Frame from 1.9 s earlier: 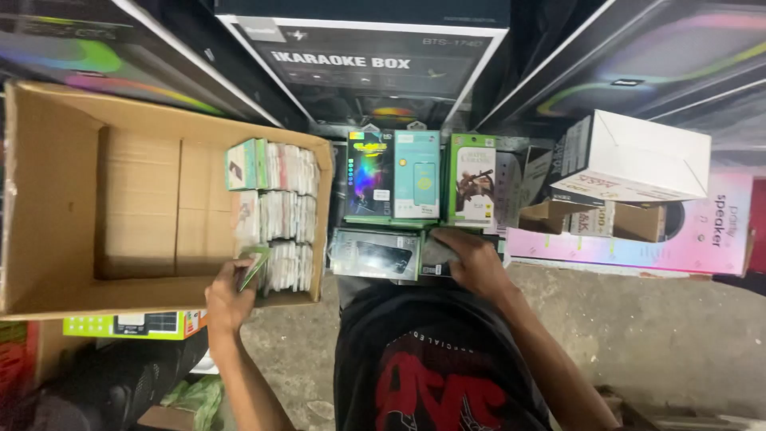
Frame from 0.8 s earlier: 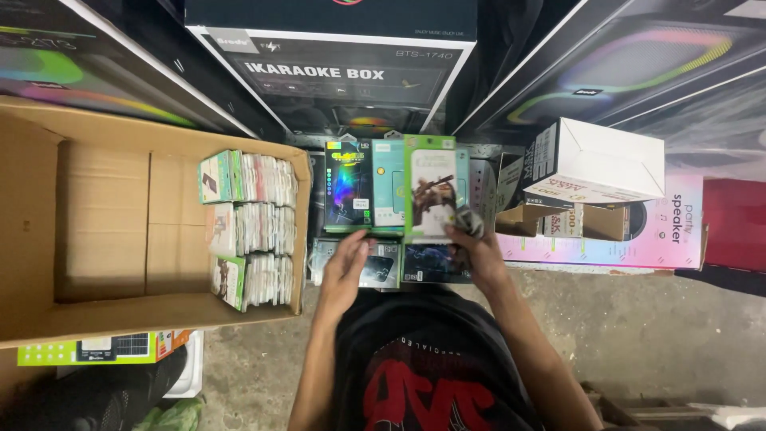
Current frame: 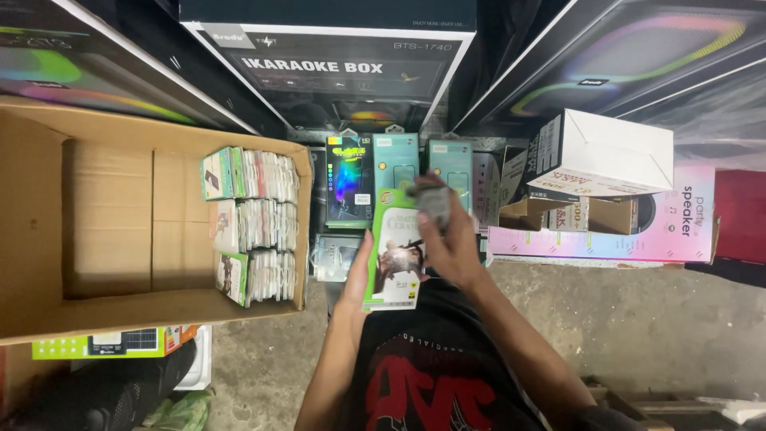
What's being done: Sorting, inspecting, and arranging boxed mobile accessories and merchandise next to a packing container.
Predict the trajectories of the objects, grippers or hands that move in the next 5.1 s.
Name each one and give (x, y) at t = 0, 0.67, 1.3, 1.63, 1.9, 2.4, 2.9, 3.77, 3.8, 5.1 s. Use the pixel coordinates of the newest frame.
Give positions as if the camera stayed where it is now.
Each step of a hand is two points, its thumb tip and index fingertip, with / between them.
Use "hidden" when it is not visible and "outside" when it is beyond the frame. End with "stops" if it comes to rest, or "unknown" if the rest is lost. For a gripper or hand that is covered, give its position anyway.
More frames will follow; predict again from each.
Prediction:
grey wiping cloth: (432, 201) (358, 289) (406, 306) (429, 198) (373, 226) (358, 290) (423, 270) (447, 255) (450, 254) (470, 252)
green matte ceramic screen protector pack: (396, 249) (350, 216) (363, 225) (381, 244) (396, 264) (353, 221) (377, 215) (166, 197) (169, 190) (210, 175)
left hand: (366, 230)/(411, 231) (315, 218)/(363, 200) (314, 225)/(379, 198) (341, 229)/(399, 224) (365, 240)/(383, 223) (317, 223)/(366, 207) (350, 227)/(346, 205) (155, 211)/(149, 192) (154, 206)/(148, 185) (361, 229)/(364, 215)
right hand: (421, 214)/(425, 177) (369, 307)/(348, 263) (392, 286)/(373, 285) (427, 203)/(419, 195) (371, 238)/(376, 189) (376, 292)/(346, 260) (417, 245)/(408, 234) (453, 236)/(439, 241) (456, 234)/(442, 240) (466, 223)/(465, 222)

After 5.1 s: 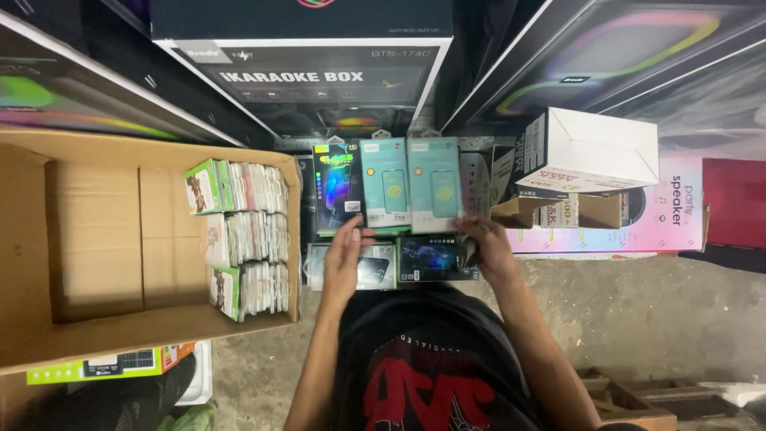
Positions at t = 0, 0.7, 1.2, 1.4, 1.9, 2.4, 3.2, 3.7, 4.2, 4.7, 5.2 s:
grey wiping cloth: (468, 250) (426, 227) (385, 240) (364, 247) (389, 280) (411, 311) (352, 245) (392, 258) (418, 245) (420, 243) (433, 245)
teal screen protector pack: (434, 184) (365, 237) (383, 247) (382, 240) (358, 236) (354, 234) (368, 249) (319, 240) (163, 180) (208, 175) (221, 179)
left hand: (357, 232)/(360, 217) (324, 228)/(382, 217) (349, 237)/(384, 232) (344, 233)/(382, 224) (336, 229)/(366, 215) (311, 232)/(349, 201) (336, 237)/(374, 221) (299, 232)/(308, 224) (160, 195)/(156, 192) (196, 188)/(198, 162) (239, 165)/(206, 161)
right hand: (463, 221)/(462, 220) (438, 211)/(417, 216) (366, 243)/(373, 187) (360, 275)/(365, 212) (373, 304)/(364, 260) (402, 271)/(378, 271) (347, 272)/(353, 217) (403, 269)/(396, 246) (425, 254)/(421, 234) (430, 252)/(427, 236) (442, 253)/(439, 237)

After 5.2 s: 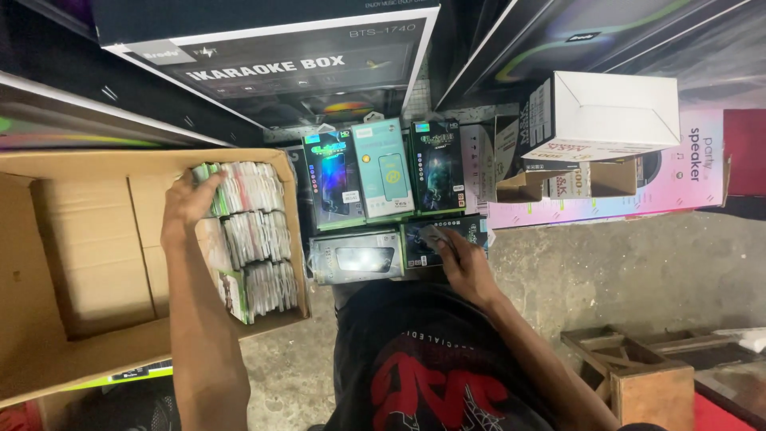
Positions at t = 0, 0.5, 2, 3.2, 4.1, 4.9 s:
grey wiping cloth: (433, 237) (494, 236) (465, 226) (361, 252) (384, 265) (277, 237)
teal screen protector pack: (207, 190) (188, 196) stops
black holographic screen protector pack: (442, 243) (435, 244) (415, 283) (348, 232) (288, 239) (299, 212)
left hand: (224, 172)/(191, 170) (210, 189)/(149, 175) (404, 261)/(435, 257) (329, 229)/(358, 211) (255, 244)/(316, 214) (275, 227)/(314, 212)
right hand: (443, 244)/(439, 228) (477, 228)/(488, 228) (447, 235)/(445, 222) (374, 289)/(361, 248) (387, 257)/(380, 246) (283, 277)/(267, 226)

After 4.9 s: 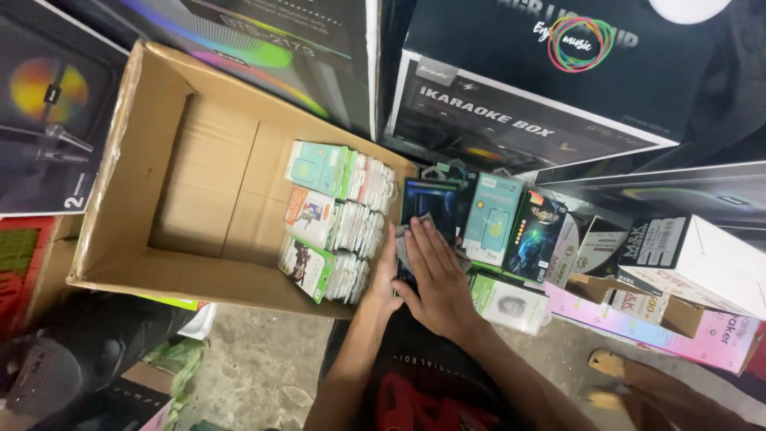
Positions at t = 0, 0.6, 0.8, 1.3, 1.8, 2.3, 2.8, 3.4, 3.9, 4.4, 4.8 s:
grey wiping cloth: (409, 245) (422, 261) (409, 252) (460, 253) (487, 296) (484, 313) (496, 315) (492, 340) (523, 260) (464, 314) (486, 343)
black holographic screen protector pack: (427, 227) (395, 231) (355, 240) (303, 216) (310, 206) stops
black holographic screen protector pack: (428, 278) (428, 278) (428, 278) (428, 278) (428, 278) (428, 278) (468, 269) (469, 255) (482, 285) (484, 265) (488, 262)
left hand: (388, 226)/(424, 228) (394, 243)/(391, 228) (350, 246)/(351, 226) (308, 244)/(310, 211) (343, 228)/(347, 216) (419, 298)/(447, 266) (446, 292)/(488, 269) (437, 246)/(485, 238) (451, 263)/(478, 263) (445, 250)/(495, 260) (451, 259)/(453, 240)
right hand: (395, 282)/(408, 232) (422, 248)/(420, 226) (408, 241)/(405, 216) (466, 238)/(460, 232) (485, 276)/(480, 286) (478, 295)/(479, 293) (494, 291)/(485, 285) (487, 306)/(474, 325) (496, 284)/(522, 237) (448, 352)/(462, 298) (497, 306)/(488, 294)

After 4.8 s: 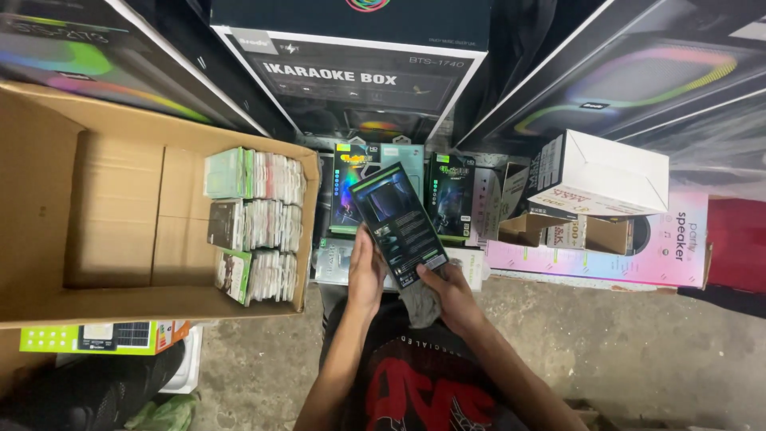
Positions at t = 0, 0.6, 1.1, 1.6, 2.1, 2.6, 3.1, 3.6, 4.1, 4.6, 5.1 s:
grey wiping cloth: (421, 304) (448, 227) (370, 246) (386, 301) (407, 281) (413, 272) (422, 267) (473, 233) (418, 222) (436, 261) (410, 202)
black holographic screen protector pack: (400, 226) (384, 247) (373, 240) (362, 244) (188, 267) (239, 275) (231, 267) stops
teal screen protector pack: (403, 168) (403, 168) (403, 168) (403, 168) (403, 168) (403, 168) (403, 168) (403, 168) (403, 179) (390, 212) (403, 237)
left hand: (367, 234)/(371, 217) (349, 230)/(398, 238) (343, 239)/(376, 229) (347, 234)/(355, 224) (193, 269)/(181, 272) (257, 286)/(229, 269) (264, 276)/(225, 254) (392, 242)/(383, 217) (402, 222)/(377, 200) (354, 209)/(384, 193) (368, 227)/(404, 227)
right hand: (421, 266)/(415, 258) (449, 226)/(443, 214) (346, 300)/(354, 237) (392, 298)/(367, 295) (424, 283)/(393, 267) (436, 279)/(403, 260) (444, 277)/(417, 252) (467, 231)/(482, 224) (420, 223)/(420, 210) (428, 251)/(424, 237) (410, 214)/(407, 181)

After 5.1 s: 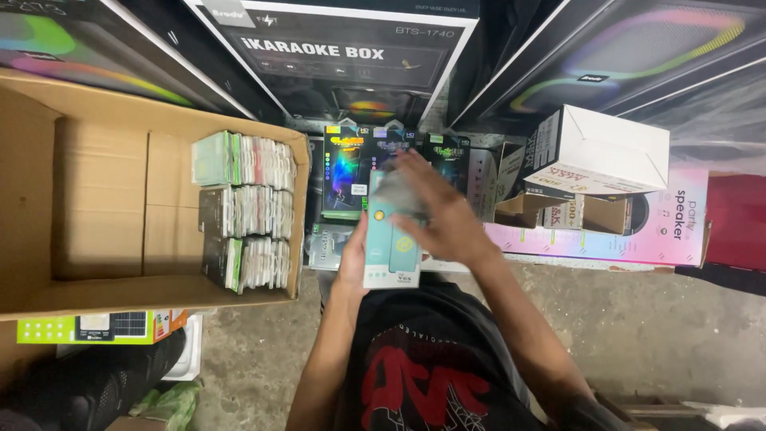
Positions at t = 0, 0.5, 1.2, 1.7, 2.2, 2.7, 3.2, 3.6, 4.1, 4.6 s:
grey wiping cloth: (397, 194) (360, 222) (433, 257) (437, 230) (374, 230) (419, 250) (450, 253) (452, 245) (455, 240) (451, 257)
teal screen protector pack: (393, 230) (384, 219) (385, 210) (371, 232) (378, 231) (178, 204) (204, 215) stops
black holographic screen protector pack: (446, 168) (446, 168) (446, 168) (446, 168) (446, 168) (446, 168) (446, 168) (446, 168) (446, 168) (430, 183)
left hand: (359, 220)/(395, 219) (352, 210)/(381, 199) (359, 220)/(360, 188) (326, 212)/(380, 196) (333, 213)/(387, 202) (181, 207)/(169, 197) (208, 246)/(202, 214) (201, 239)/(205, 220) (206, 225)/(189, 220) (350, 225)/(364, 214)
right hand: (397, 205)/(394, 172) (351, 288)/(358, 219) (411, 259)/(419, 236) (441, 230)/(432, 218) (380, 259)/(368, 229) (434, 254)/(429, 240) (459, 225)/(462, 243) (452, 220)/(463, 222) (455, 218)/(465, 220) (453, 232)/(454, 233)

